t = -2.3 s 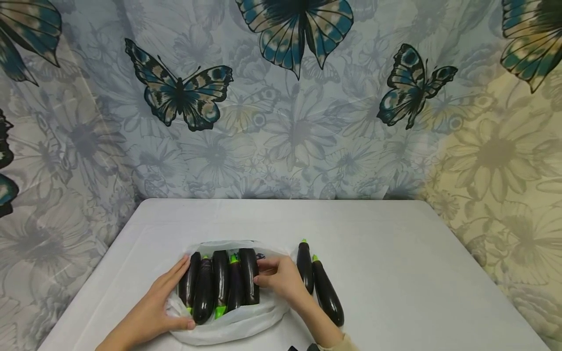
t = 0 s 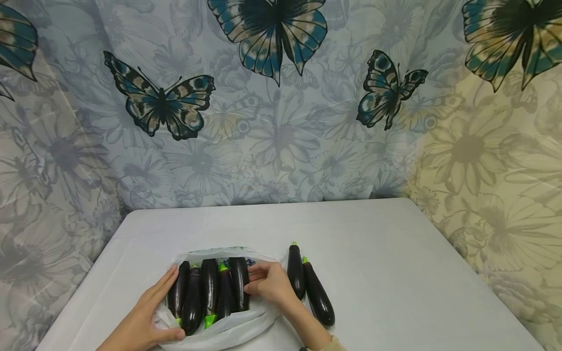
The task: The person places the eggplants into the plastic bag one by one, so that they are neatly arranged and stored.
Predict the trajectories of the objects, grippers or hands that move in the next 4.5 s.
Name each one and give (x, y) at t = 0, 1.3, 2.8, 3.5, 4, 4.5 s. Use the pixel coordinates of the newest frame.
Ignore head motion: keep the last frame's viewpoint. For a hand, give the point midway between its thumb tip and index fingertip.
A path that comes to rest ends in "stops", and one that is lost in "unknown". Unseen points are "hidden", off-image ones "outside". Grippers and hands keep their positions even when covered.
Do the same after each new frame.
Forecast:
right hand: (253, 284) (253, 284) (325, 269) (325, 279) (322, 281) (322, 283)

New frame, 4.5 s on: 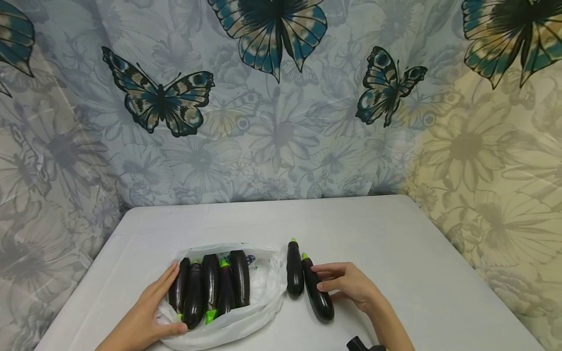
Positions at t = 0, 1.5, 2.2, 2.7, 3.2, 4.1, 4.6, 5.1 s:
dark purple eggplant with green stem: (317, 290) (319, 285) (319, 279) (319, 277) (319, 276) (294, 270) (262, 289) (254, 276)
right hand: (322, 279) (325, 275) (328, 267) (328, 266) (328, 264) (303, 260) (266, 276) (257, 265)

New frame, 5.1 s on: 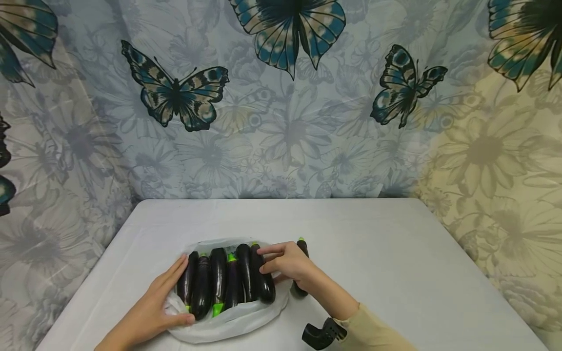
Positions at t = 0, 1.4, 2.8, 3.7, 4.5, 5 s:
right hand: (265, 262) (270, 268) (271, 275) (271, 276) (273, 278) (294, 262)

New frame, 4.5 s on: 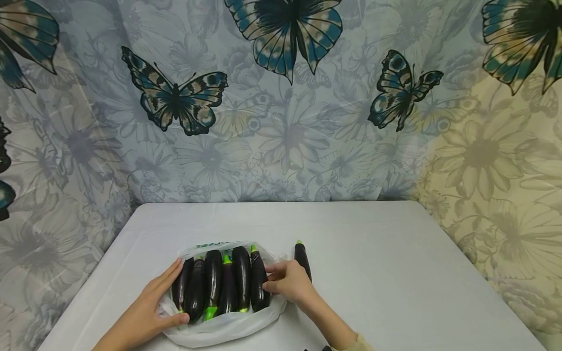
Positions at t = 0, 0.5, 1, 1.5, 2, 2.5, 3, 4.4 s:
dark purple eggplant with green stem: (303, 266) (303, 266) (303, 266) (303, 266) (301, 271) (300, 271) (300, 271) (298, 254)
right hand: (272, 281) (293, 264) (312, 256) (314, 260) (310, 264) (306, 265) (307, 267) (309, 256)

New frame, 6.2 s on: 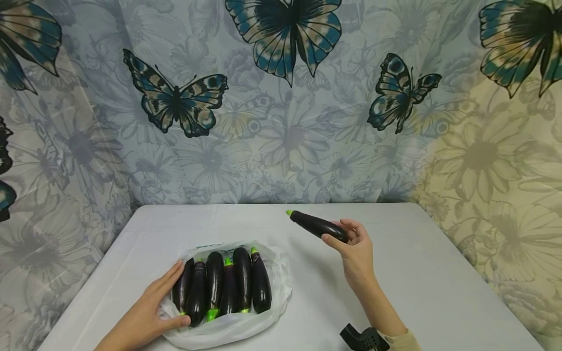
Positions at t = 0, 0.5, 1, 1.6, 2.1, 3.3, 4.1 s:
dark purple eggplant with green stem: (318, 226) (314, 234) (297, 240) (276, 249) (275, 249) (270, 264) (266, 267)
right hand: (338, 231) (338, 230) (319, 224) (284, 227) (282, 229) (271, 245) (269, 248)

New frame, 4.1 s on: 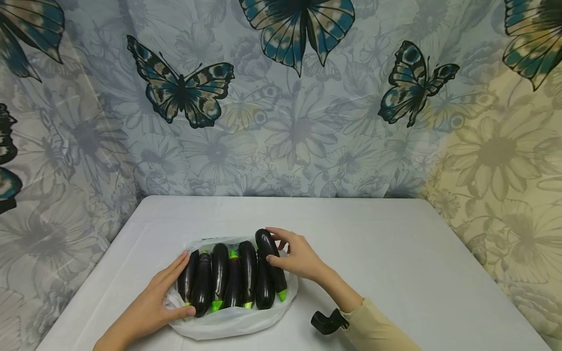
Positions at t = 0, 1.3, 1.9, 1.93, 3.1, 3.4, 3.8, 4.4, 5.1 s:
right hand: (275, 243) (282, 243) (276, 248) (276, 248) (279, 257) (279, 260) (279, 257) (281, 254) (278, 251)

